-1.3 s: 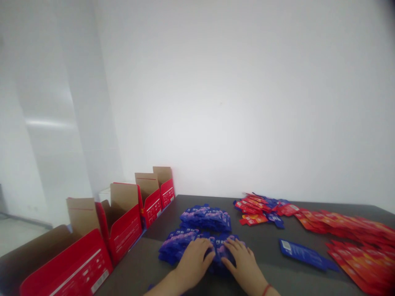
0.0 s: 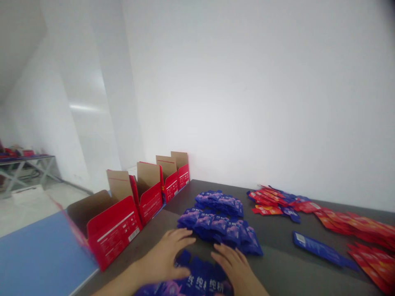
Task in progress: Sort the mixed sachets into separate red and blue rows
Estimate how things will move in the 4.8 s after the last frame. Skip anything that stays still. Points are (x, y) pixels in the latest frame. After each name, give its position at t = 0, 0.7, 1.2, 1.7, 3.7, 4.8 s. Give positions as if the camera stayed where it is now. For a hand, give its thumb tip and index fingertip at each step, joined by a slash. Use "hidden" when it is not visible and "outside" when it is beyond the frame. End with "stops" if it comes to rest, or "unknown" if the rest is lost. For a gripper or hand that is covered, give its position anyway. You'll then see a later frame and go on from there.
blue sachet: (320, 250) (320, 250) (315, 242) outside hidden hidden
left hand: (186, 273)/(195, 240) (184, 293)/(191, 258) unknown
right hand: (217, 281)/(209, 257) (199, 276)/(192, 262) (291, 238)/(294, 225) (275, 290)/(271, 291) (282, 223)/(275, 208) (286, 200)/(288, 198)

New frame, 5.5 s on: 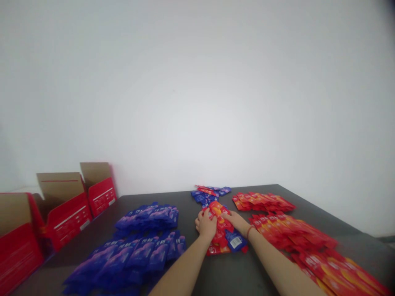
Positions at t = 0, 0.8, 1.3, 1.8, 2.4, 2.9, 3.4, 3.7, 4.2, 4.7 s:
bunch of mostly blue mixed sachets: (210, 194) (213, 193) (216, 207) (215, 218) stops
blue sachet: hidden hidden (212, 192) (210, 193) (208, 192) (206, 190) (207, 197) (206, 198) (213, 190) outside
blue sachet: hidden hidden hidden (224, 234) (224, 234) (224, 234) (224, 234) (226, 243) (229, 268) (229, 268)
left hand: (213, 218)/(208, 209) (211, 194)/(203, 184) (216, 202)/(210, 194) (212, 196)/(206, 195) (212, 202)/(210, 198) (217, 199)/(215, 195) (214, 197)/(212, 193) (211, 198)/(209, 193) (215, 195)/(212, 191) outside/(243, 283)
right hand: (220, 214)/(218, 217) (218, 194)/(220, 191) (214, 200)/(214, 198) (221, 200)/(226, 212) (214, 208)/(214, 205) (226, 203)/(226, 201) (220, 217)/(224, 215) (218, 219)/(222, 220) (240, 221)/(240, 223) (243, 260)/(242, 264)

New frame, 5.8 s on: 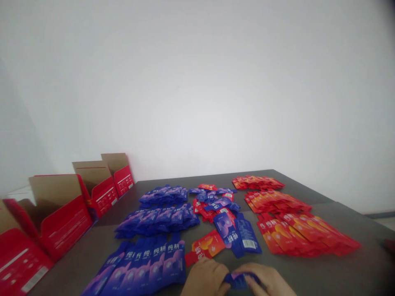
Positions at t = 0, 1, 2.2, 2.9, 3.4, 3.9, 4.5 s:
blue sachet: (238, 280) (171, 222) hidden hidden hidden hidden hidden
red sachet: (207, 247) (207, 247) (212, 253) (229, 247) (267, 229) (272, 235) (269, 235)
left hand: (229, 284)/(226, 277) (162, 230)/(168, 219) (178, 262)/(182, 243) (223, 227)/(222, 226) (241, 246)/(237, 234) unknown

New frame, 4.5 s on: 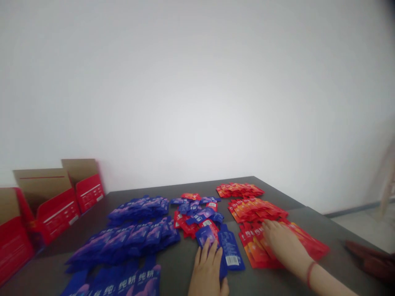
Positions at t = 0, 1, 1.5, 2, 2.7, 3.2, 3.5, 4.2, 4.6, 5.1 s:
blue sachet: (210, 245) (216, 270) (205, 263) outside outside outside outside outside hidden hidden
blue sachet: (230, 249) hidden hidden (204, 259) (204, 257) (210, 264) (202, 280) (169, 276) outside outside
left hand: (221, 285)/(223, 250) (212, 242)/(211, 238) (208, 256)/(201, 228) (100, 266)/(107, 259) (157, 288)/(170, 268) (200, 273)/(202, 257) (201, 260)/(199, 263) (166, 280)/(184, 266) outside outside
right hand: (268, 238)/(259, 231) (222, 269)/(212, 266) unknown

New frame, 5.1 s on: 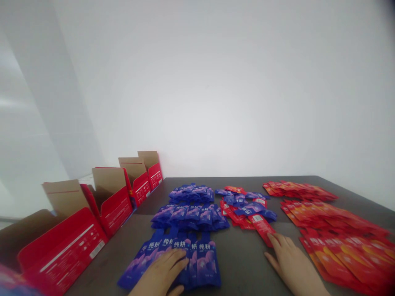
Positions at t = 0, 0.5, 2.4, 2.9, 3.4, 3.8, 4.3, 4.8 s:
blue sachet: (180, 257) (184, 248) hidden hidden hidden hidden hidden hidden
red sachet: (263, 228) (270, 235) outside outside hidden hidden hidden hidden
blue sachet: (250, 209) (250, 209) (250, 209) (250, 209) (248, 208) (248, 214) (266, 258) (251, 245)
left hand: (178, 287)/(191, 263) (237, 286)/(251, 261) unknown
right hand: (268, 251)/(266, 237) (285, 245)/(273, 243) (363, 230)/(363, 234) (381, 238)/(372, 232) (258, 215)/(250, 203) (253, 214)/(248, 215) (258, 248)/(253, 251) unknown

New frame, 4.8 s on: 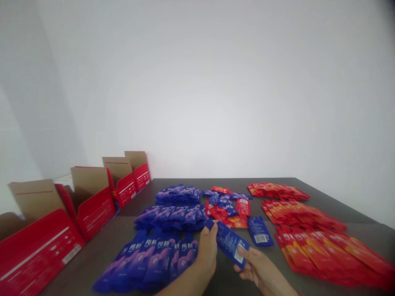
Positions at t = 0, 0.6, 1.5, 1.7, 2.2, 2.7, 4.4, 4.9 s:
blue sachet: (228, 243) (181, 254) hidden hidden hidden hidden hidden hidden
blue sachet: (259, 231) (259, 231) (252, 232) (249, 235) (261, 240) (259, 254) (222, 253) (159, 252)
left hand: (220, 224)/(220, 224) (182, 202)/(186, 202) (235, 253)/(235, 241) (244, 259)/(242, 236) (252, 248)/(245, 231) (244, 251)/(245, 241) (204, 240)/(209, 239) (155, 229)/(159, 214)

